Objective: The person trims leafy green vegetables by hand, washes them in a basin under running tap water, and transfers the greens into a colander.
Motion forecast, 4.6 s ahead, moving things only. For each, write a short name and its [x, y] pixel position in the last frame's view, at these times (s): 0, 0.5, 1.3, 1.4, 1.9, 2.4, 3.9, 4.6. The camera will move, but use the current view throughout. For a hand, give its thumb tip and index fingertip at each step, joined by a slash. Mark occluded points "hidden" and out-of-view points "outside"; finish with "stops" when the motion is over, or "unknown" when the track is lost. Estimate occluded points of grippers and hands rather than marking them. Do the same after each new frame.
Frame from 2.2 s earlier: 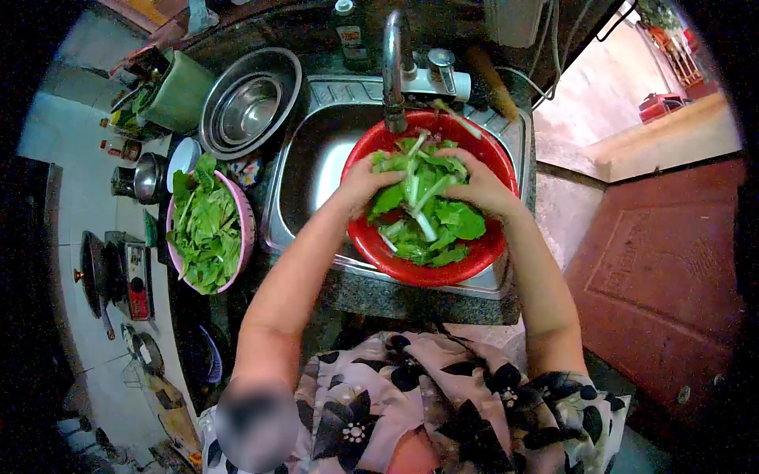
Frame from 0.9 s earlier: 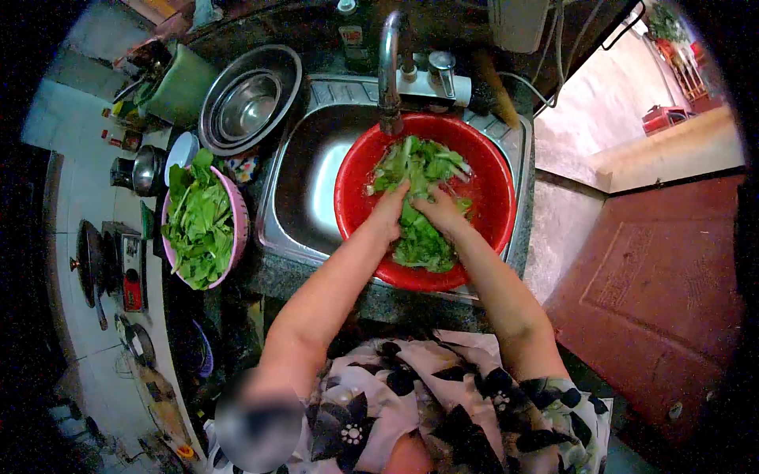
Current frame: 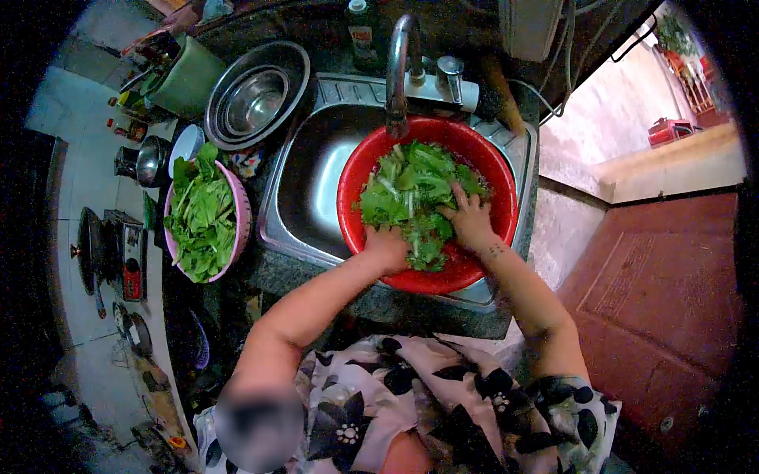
bunch of leafy greens: [421, 199] [426, 202] [424, 225] [425, 228] [427, 219] [427, 197] [169, 207] [172, 206]
left hand: [413, 269]/[403, 247] [409, 194]/[396, 201] [423, 201]/[415, 174] [421, 212]/[413, 190] [425, 214]/[426, 199] [409, 195]/[432, 194] [177, 209]/[171, 194] [162, 212]/[156, 195]
right hand: [451, 223]/[439, 210] [447, 227]/[439, 198] [439, 194]/[440, 175] [440, 204]/[442, 185] [417, 238]/[437, 198] [424, 220]/[443, 185] [171, 241]/[152, 198] [196, 221]/[182, 201]

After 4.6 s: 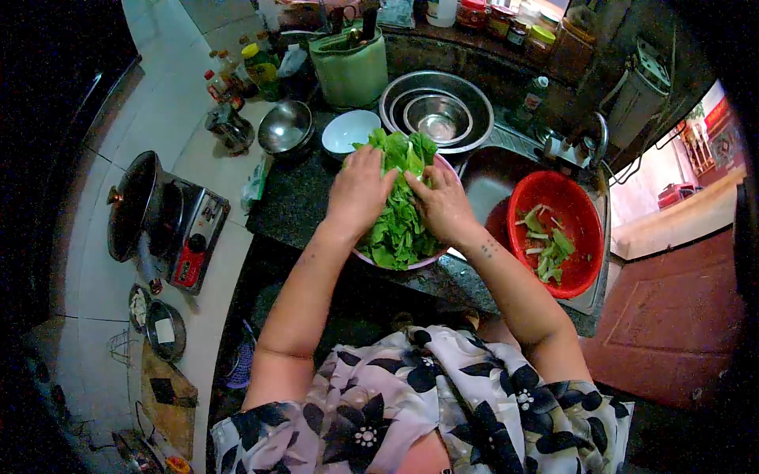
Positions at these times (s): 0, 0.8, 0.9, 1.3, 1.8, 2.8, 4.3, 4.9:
bunch of leafy greens: [398, 172] [408, 168] [413, 167] hidden hidden hidden hidden hidden
left hand: [392, 171]/[374, 152] [401, 172]/[390, 162] [401, 169]/[386, 159] [387, 139]/[365, 122] [402, 155]/[398, 126] [556, 226]/[563, 216] [555, 237]/[554, 238] [445, 183]/[435, 159]
right hand: [418, 198]/[410, 171] [452, 181]/[451, 161] [476, 180]/[472, 167] [555, 202]/[551, 195] [568, 202]/[564, 194] [580, 223]/[579, 216] [560, 231]/[561, 225] [493, 151]/[452, 132]

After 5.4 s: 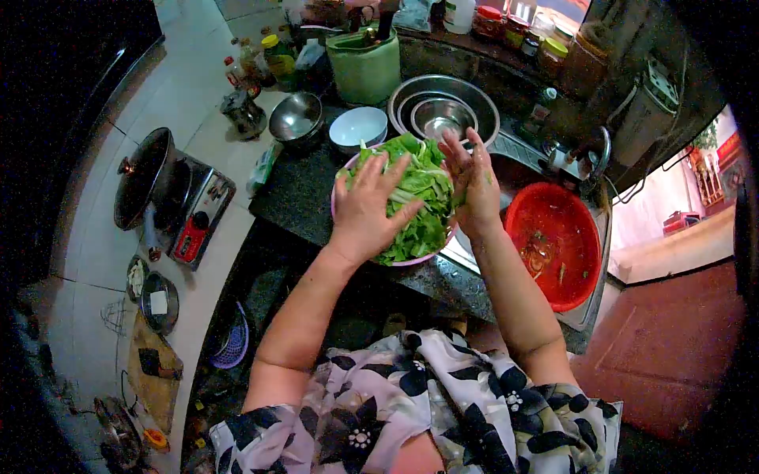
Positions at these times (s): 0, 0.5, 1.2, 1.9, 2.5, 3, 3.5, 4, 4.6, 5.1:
left hand: [415, 202]/[402, 161] [456, 202]/[456, 190] [470, 194]/[481, 177] [502, 248]/[510, 240] [473, 270]/[480, 263] [504, 265]/[511, 259] [501, 269]/[504, 265] [497, 275]/[502, 270] [508, 273]/[511, 270] [516, 240]/[512, 218]
right hand: [484, 148]/[464, 130] [511, 145]/[461, 126] [566, 253]/[567, 239] [543, 252]/[536, 247] [513, 191]/[512, 170] [548, 239]/[560, 231] [535, 229]/[548, 219] [515, 231]/[526, 216] [515, 250]/[516, 233] [541, 264]/[538, 257]

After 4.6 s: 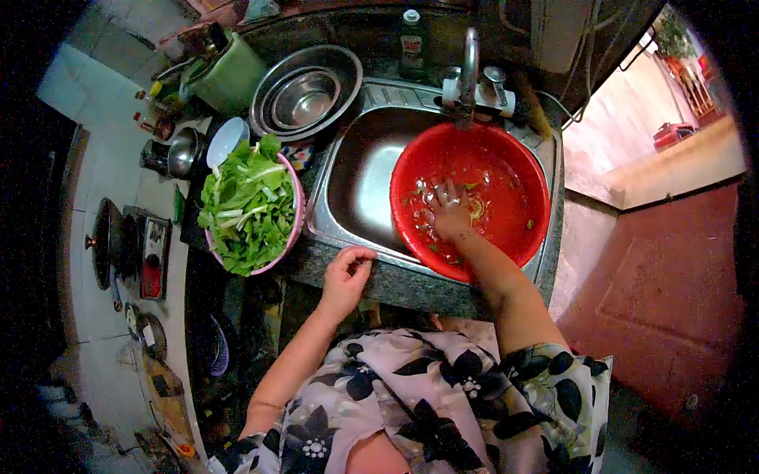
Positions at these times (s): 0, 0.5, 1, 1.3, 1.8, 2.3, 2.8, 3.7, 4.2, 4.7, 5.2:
red plastic basin: [470, 203] [471, 202] [476, 202] [481, 201] [485, 192] [499, 190] [436, 208] [473, 184] [484, 196] [468, 198] [465, 198]
left hand: [368, 260]/[372, 256] [401, 208]/[388, 184] [409, 207]/[395, 193] [410, 204]/[405, 203] [471, 234]/[476, 239] [429, 233]/[441, 224] [368, 240]/[361, 209] [405, 190]/[395, 178] [416, 221]/[415, 208] [381, 198]/[373, 186] [303, 272]/[305, 264]
right hand: [428, 212]/[428, 192] [453, 226]/[453, 218] [544, 207]/[551, 186] [550, 198]/[554, 171] [487, 122]/[501, 99] [564, 99]/[561, 70] [494, 80]/[500, 93] [539, 114]/[528, 95] [573, 103]/[558, 93] [544, 182]/[546, 161] [391, 219]/[386, 203]

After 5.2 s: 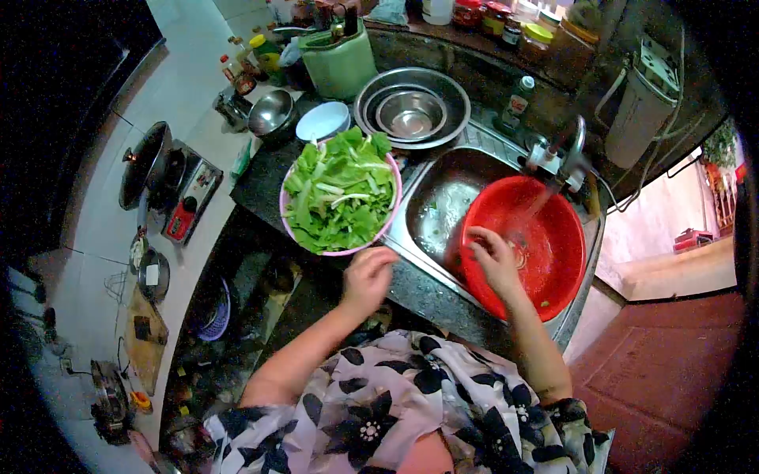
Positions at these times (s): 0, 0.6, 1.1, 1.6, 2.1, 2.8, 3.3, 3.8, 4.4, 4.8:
pink plastic colander: [340, 196] [331, 195] [502, 264] [554, 252] [526, 268] [341, 193] stops
pile of leafy greens: [339, 192] [332, 190] [515, 242] [530, 226] [542, 212] [525, 246] [525, 246] [522, 248] [519, 249] [526, 254]
left hand: [387, 265]/[393, 260] [258, 187]/[277, 171] [481, 265]/[471, 198] [542, 249]/[528, 223] [491, 272]/[482, 237] [304, 217]/[291, 199] [289, 250]/[282, 245] [464, 262]/[466, 242] [470, 255]/[462, 224] [469, 255]/[462, 228]
right hand: [473, 245]/[472, 231] [393, 208]/[389, 201] [557, 296]/[534, 294] [588, 296]/[578, 292] [570, 316]/[564, 308] [380, 215]/[394, 187] [465, 252]/[462, 245] [519, 236]/[528, 228] [519, 223]/[533, 207] [495, 278]/[491, 251]

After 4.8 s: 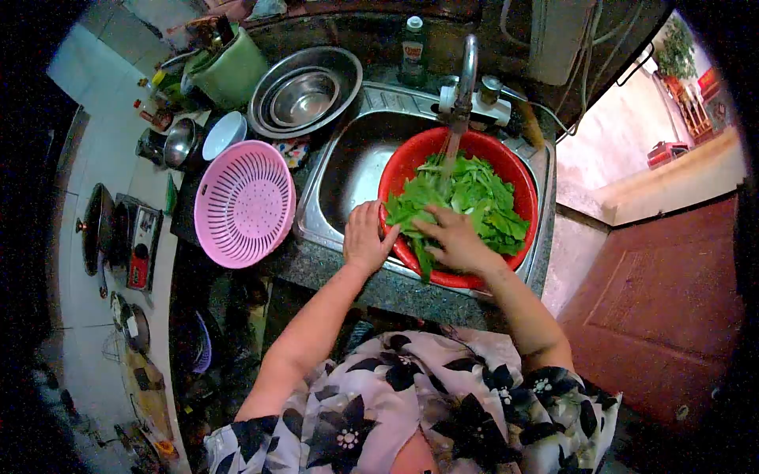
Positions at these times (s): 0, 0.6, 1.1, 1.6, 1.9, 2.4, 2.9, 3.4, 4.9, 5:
left hand: [395, 228]/[377, 201] [442, 234]/[441, 218] [449, 201]/[446, 200] [464, 223]/[458, 221] [453, 210]/[453, 208] [448, 203]/[450, 201] [436, 202]/[424, 190] [450, 208]/[449, 199] [429, 225]/[427, 199] [424, 223]/[422, 189]
right hand: [431, 247]/[416, 218] [507, 202]/[504, 166] [509, 207]/[518, 170] [461, 210]/[463, 206] [463, 211]/[467, 196] [455, 221]/[460, 206] [482, 241]/[472, 233] [507, 200]/[497, 199] [478, 255]/[469, 242] [485, 245]/[480, 232]

